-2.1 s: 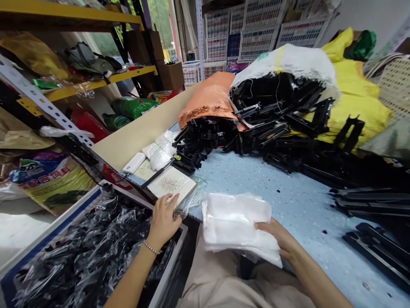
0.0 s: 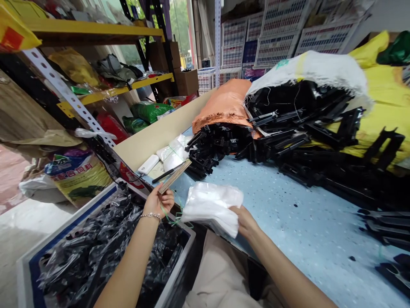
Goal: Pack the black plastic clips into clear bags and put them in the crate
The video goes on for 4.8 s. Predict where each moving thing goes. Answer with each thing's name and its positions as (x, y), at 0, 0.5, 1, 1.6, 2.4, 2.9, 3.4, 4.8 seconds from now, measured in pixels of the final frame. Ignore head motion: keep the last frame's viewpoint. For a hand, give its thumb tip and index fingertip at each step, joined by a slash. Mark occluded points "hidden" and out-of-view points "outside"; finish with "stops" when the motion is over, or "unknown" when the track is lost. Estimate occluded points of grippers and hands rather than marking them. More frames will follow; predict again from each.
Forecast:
stack of clear plastic bags: (211, 206) (207, 205) (205, 202) (229, 205) stops
square beige tile: (174, 176) (182, 186) (176, 180) (181, 185) (186, 189) (192, 186) (193, 182) (198, 182)
small black-handled mallet: (169, 173) (169, 173) (169, 173) (169, 173) (169, 173) (199, 172) (203, 167) (194, 179)
black plastic clip pair: hidden hidden hidden hidden hidden (239, 181) (266, 183) (266, 183)
black plastic clip pair: hidden hidden hidden hidden hidden (239, 174) (266, 174) (266, 174)
black plastic clip pair: hidden hidden hidden hidden hidden (237, 168) (263, 167) (263, 167)
left hand: (164, 184)/(165, 190) (176, 196)/(181, 198) (170, 192)/(175, 194) (177, 196)/(181, 201) (187, 202)/(186, 215) (190, 200)/(186, 208) (193, 196)/(190, 200) (199, 195)/(194, 200)
right hand: (226, 212)/(227, 206) (218, 207)/(219, 196) (208, 208)/(195, 201) (207, 189)/(203, 185) (197, 172)/(197, 163) (239, 182)/(232, 171) (236, 173)/(228, 169) (210, 183)/(219, 186)

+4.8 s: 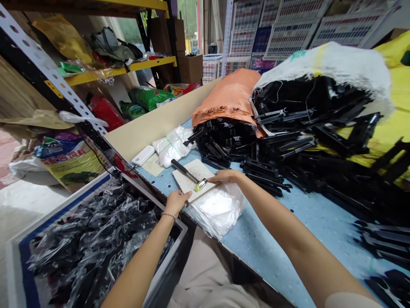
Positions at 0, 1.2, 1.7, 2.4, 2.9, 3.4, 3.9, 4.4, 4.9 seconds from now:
square beige tile: (194, 179) (205, 180) stops
gray and blue crate of bagged clips: (96, 244) (97, 262) (196, 194) stops
black plastic clip pair: (264, 186) (264, 186) (264, 186) (264, 186) (266, 186) (278, 211) (293, 221) (300, 220) (290, 208)
left hand: (193, 193)/(188, 198) (169, 303)/(168, 299) (246, 223)/(241, 217) (238, 207)/(225, 206) (242, 227)/(252, 215) (288, 210)/(280, 205) (286, 222)/(273, 196) (286, 206)/(274, 200) (271, 200)/(257, 186)
right hand: (206, 182)/(215, 184) (232, 244)/(228, 240) (274, 239)/(267, 236) (258, 213)/(251, 216) (282, 192)/(277, 185) (295, 227)/(286, 221) (296, 205)/(291, 218) (282, 212)/(285, 211) (271, 227)/(266, 241)

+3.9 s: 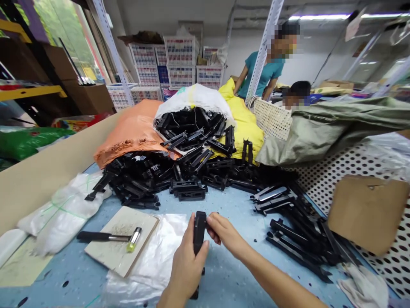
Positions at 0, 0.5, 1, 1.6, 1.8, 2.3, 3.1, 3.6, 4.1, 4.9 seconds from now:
black plastic clip pair: (199, 244) (196, 246) (188, 237) (207, 268) stops
black plastic clip pair: (191, 194) (191, 194) (191, 194) (192, 200) (188, 230) (184, 231) (242, 269) stops
black plastic clip pair: (188, 186) (188, 186) (188, 186) (188, 186) (188, 186) (188, 186) (182, 195) (196, 230) (200, 243) (208, 265)
black plastic clip pair: hidden hidden hidden hidden hidden hidden hidden hidden (290, 252) (278, 238)
left hand: (205, 239)/(193, 216) (197, 226)/(196, 219) (189, 224)/(180, 212) (198, 222)/(195, 213) (186, 212)/(192, 210) (184, 213)/(191, 221) (186, 219)/(177, 210) (201, 221)/(200, 224) unknown
right hand: (208, 216)/(210, 230) (201, 230)/(205, 224) (202, 247)/(205, 265) (196, 206)/(194, 203) (206, 218)/(200, 230) (198, 238)/(201, 243) (187, 207)/(188, 198) (200, 205)/(202, 217) (241, 242)/(237, 239) (273, 246)/(274, 228)

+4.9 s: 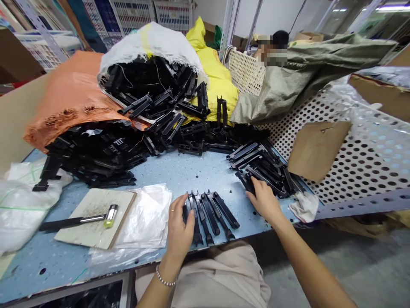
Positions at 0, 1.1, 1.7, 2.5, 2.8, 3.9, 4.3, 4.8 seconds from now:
black plastic clip pair: (249, 185) (171, 217) hidden hidden hidden hidden hidden hidden
black plastic clip pair: hidden hidden (219, 198) (178, 208) (175, 222) (183, 213) (184, 197) (145, 202)
left hand: (194, 210)/(190, 193) (175, 205)/(172, 195) (225, 213)/(200, 185) (180, 197)/(173, 183) (178, 216)/(171, 200) (169, 217)/(171, 208) (154, 217)/(154, 220) (146, 218)/(140, 223)
right hand: (245, 192)/(246, 179) (206, 205)/(209, 210) (224, 189)/(221, 174) (191, 209)/(192, 212) (208, 215)/(209, 212) (195, 230)/(193, 215) (189, 212)/(187, 206) (160, 209)/(159, 208)

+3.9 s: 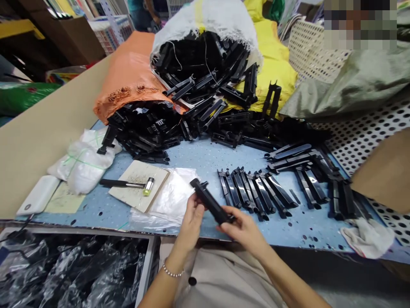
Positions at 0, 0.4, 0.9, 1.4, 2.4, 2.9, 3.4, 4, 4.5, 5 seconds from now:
black plastic clip pair: (211, 203) (214, 187) (177, 182) (175, 181) (199, 210) (170, 216) (100, 263) hidden hidden hidden
black plastic clip pair: (228, 189) (228, 189) (228, 189) (228, 189) (228, 189) (228, 189) (226, 192) (219, 195) (184, 180) (206, 185)
single clear plastic bag: hidden (178, 193) (174, 197) (172, 195) (176, 193) (169, 210) (102, 266) hidden hidden hidden
single clear plastic bag: hidden hidden hidden hidden hidden hidden hidden (180, 193) (173, 199) (178, 193)
left hand: (199, 203)/(199, 194) (182, 198)/(182, 200) (176, 197)/(170, 200) (167, 195)/(163, 198) (162, 208)/(162, 184) (172, 251)/(185, 226) (97, 270)/(99, 267) (181, 191)/(179, 195) (167, 193)/(165, 195) (168, 191)/(172, 181)
right hand: (222, 222)/(219, 207) (219, 204)/(215, 197) (190, 192)/(189, 192) (186, 193)/(184, 191) (212, 214)/(202, 221) (175, 260)/(169, 237) (235, 197)/(235, 189) (226, 201)/(221, 193) (184, 192)/(184, 191) (205, 200)/(201, 200)

